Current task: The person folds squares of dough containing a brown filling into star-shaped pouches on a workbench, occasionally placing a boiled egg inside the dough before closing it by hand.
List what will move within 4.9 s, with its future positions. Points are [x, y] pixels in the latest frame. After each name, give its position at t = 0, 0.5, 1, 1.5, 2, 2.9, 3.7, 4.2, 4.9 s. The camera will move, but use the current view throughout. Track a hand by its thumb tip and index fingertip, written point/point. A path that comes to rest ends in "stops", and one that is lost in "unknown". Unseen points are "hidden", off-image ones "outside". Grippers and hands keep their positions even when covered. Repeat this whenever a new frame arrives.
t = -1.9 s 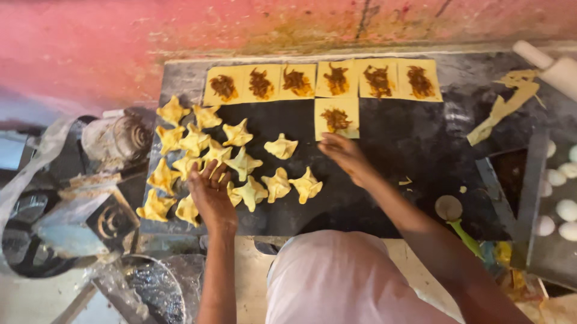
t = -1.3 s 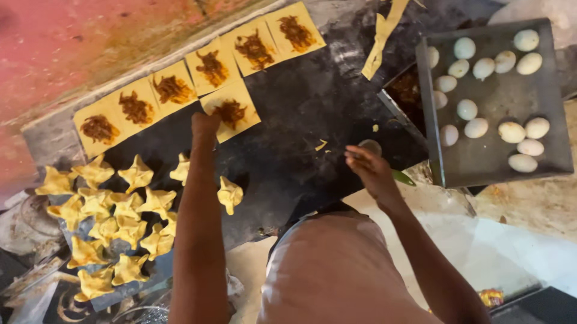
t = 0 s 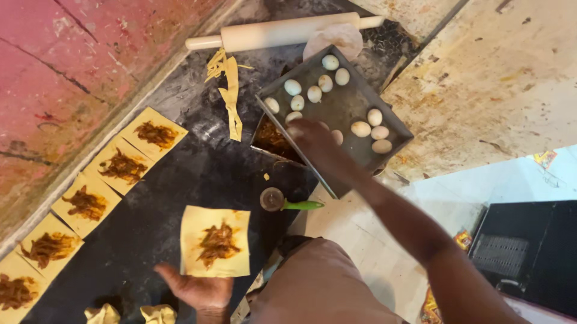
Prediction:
dough square with brown filling: [215, 241] [227, 228] [221, 259] [260, 226] [233, 226] [168, 262] outside outside [173, 242]
boiled egg: hidden [251, 200] [242, 248] [258, 210] [293, 160] [343, 88] stops
boiled egg: [292, 87] [292, 87] [292, 87] [292, 87] [292, 87] [189, 220] outside outside [146, 260]
green-handled wheel cutter: [288, 202] [288, 202] [288, 202] [288, 202] [288, 202] [288, 202] [288, 202] [288, 202] [279, 186]
left hand: [160, 268]/[199, 226] [185, 247]/[215, 216] [220, 259]/[227, 245] [234, 217]/[253, 206] [183, 236]/[214, 210] [137, 280]/[161, 243] outside outside [172, 238]/[149, 224]
right hand: [291, 143]/[282, 126] [252, 213]/[239, 188] [237, 268]/[218, 253] [255, 201]/[245, 195] [322, 105]/[319, 92] [182, 238]/[177, 216] outside outside [282, 198]/[270, 182]

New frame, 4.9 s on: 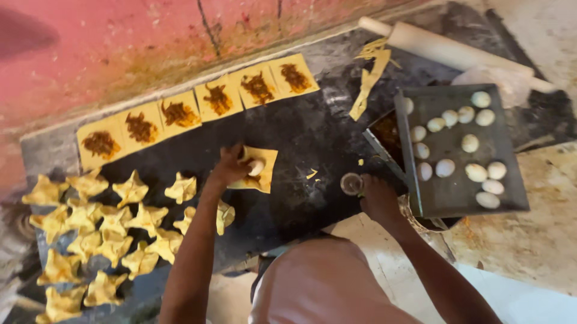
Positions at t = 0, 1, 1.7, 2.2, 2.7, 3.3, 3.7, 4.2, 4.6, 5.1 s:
dough square with brown filling: [255, 170] [231, 169] [250, 171] [248, 170] [253, 168] [246, 166] stops
boiled egg: [255, 167] [311, 128] [311, 128] [311, 128] [294, 132] [262, 162] [268, 161] [274, 160] [261, 166] [241, 175]
green-handled wheel cutter: [357, 185] [232, 183] [297, 184] [314, 181] [314, 181] [308, 176] [373, 80] [388, 97] [349, 78] [349, 78]
small dough scrap: hidden hidden hidden hidden hidden hidden hidden [368, 108] [357, 107] [270, 136]
left hand: [251, 167]/[240, 145] [212, 194]/[210, 192] [238, 154]/[235, 150] [237, 163]/[239, 159] [236, 166]/[238, 162] [246, 155]/[245, 146] [291, 136]/[289, 127] [271, 159]/[265, 149] [240, 161]/[238, 152] [245, 180]/[242, 168]
right hand: [361, 195]/[360, 176] [242, 184]/[244, 176] [287, 174]/[284, 161] [256, 163]/[248, 160] [297, 139]/[289, 130] [331, 184]/[317, 171] [381, 90]/[374, 78] [403, 92]/[404, 93] [362, 109]/[361, 108] [276, 139]/[271, 133]

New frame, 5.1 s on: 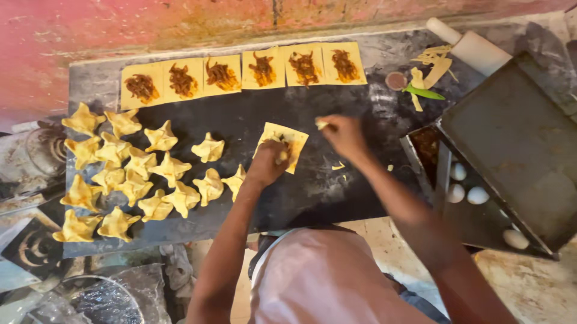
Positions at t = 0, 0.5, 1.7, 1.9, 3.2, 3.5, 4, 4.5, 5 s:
boiled egg: [281, 155] [170, 155] [183, 149] [181, 153] [305, 136] [271, 143] [238, 153] [208, 149] [227, 138]
small dough scrap: [321, 123] [262, 137] [271, 136] hidden hidden hidden hidden hidden hidden
left hand: [284, 161]/[284, 149] [178, 149]/[170, 143] [192, 145]/[185, 137] [190, 150]/[183, 142] [310, 138]/[304, 131] [277, 142]/[271, 133] [243, 151]/[236, 143] [213, 148]/[207, 139] [236, 134]/[227, 125]
right hand: [325, 128]/[322, 121] [274, 155]/[261, 142] [278, 132]/[271, 126] [267, 155]/[263, 135] [424, 175]/[433, 171] [408, 172]/[412, 175] [425, 168]/[424, 169] [298, 140]/[301, 132] [263, 162]/[266, 144]

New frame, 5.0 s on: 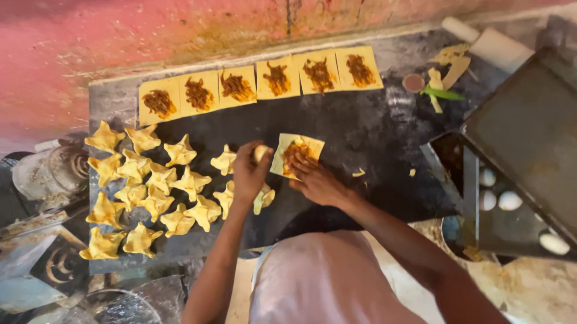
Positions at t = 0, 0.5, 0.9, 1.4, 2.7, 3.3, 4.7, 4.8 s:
dough square with brown filling: [297, 157] [302, 155] [303, 156] [280, 168] [194, 205] [187, 212] [196, 203] [202, 199]
boiled egg: [261, 154] [304, 149] [309, 146] [275, 159] hidden hidden hidden hidden
left hand: [270, 149]/[260, 141] [303, 149]/[288, 136] [297, 145]/[292, 144] [238, 160]/[266, 146] [162, 217]/[157, 200] [163, 226]/[158, 204] [181, 210]/[179, 187] [184, 206]/[184, 186]
right hand: [295, 175]/[296, 157] [324, 144]/[326, 141] [310, 156]/[311, 138] [294, 166]/[273, 150] [191, 237]/[169, 235] [179, 211]/[180, 205] [213, 212]/[214, 186] [213, 218]/[212, 194]

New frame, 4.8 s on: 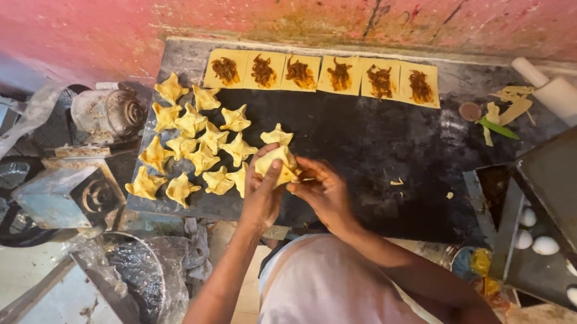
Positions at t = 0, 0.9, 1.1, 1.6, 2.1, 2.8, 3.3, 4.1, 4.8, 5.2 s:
dough square with brown filling: [277, 166] [307, 168] [313, 164] [299, 169] [263, 155] [309, 158] stops
dough square with brown filling: [225, 69] [225, 69] [225, 69] [225, 69] [225, 69] [225, 69] [232, 65] [189, 30] [410, 205] [409, 190]
green-handled wheel cutter: [484, 121] [484, 121] [484, 121] [484, 121] [484, 121] [484, 121] [484, 121] [484, 121] [527, 131] [511, 128]
left hand: [277, 163]/[277, 146] [326, 181]/[324, 158] [337, 182]/[322, 159] [313, 175]/[302, 156] [215, 145]/[219, 130] [210, 48]/[205, 44] [227, 45]/[230, 42] [165, 17]/[185, 11] [413, 191]/[416, 196] [407, 174]/[398, 170]
right hand: [295, 183]/[298, 161] [353, 189]/[346, 171] [351, 192]/[347, 175] [330, 194]/[327, 177] [264, 157]/[263, 143] [307, 131]/[321, 114] [358, 161]/[370, 154] [374, 169]/[384, 160] [523, 148]/[523, 144] [514, 138]/[527, 125]

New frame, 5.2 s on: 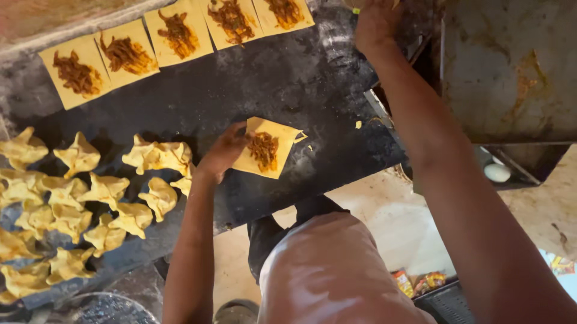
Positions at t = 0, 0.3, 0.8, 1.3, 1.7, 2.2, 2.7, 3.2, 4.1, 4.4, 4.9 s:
green-handled wheel cutter: [356, 9] [264, 94] [260, 111] [302, 134] [332, 124] [340, 133] [344, 144] stops
long dough offcut strip: [390, 1] [390, 1] [390, 1] [390, 1] [390, 1] [390, 1] outside [385, 3] stops
thin dough scrap: hidden hidden hidden hidden hidden hidden hidden [278, 120] [258, 152] [257, 157] hidden
left hand: [253, 134]/[252, 128] [231, 155]/[226, 145] [233, 153]/[228, 144] [233, 153]/[229, 144] [265, 142]/[265, 120] [308, 118]/[313, 115] [313, 145]/[322, 136] [242, 153]/[240, 147] [243, 161]/[246, 154] [246, 166]/[247, 153] [253, 165]/[247, 153]
right hand: [361, 22]/outside [286, 105]/[282, 86] [274, 123]/[265, 101] [319, 147]/[309, 127] [351, 148]/[340, 133] [358, 147]/[350, 132] [364, 20]/[366, 8] [302, 122]/[291, 115] [275, 160]/[262, 153] [281, 162]/[262, 153] [271, 151]/[255, 146]

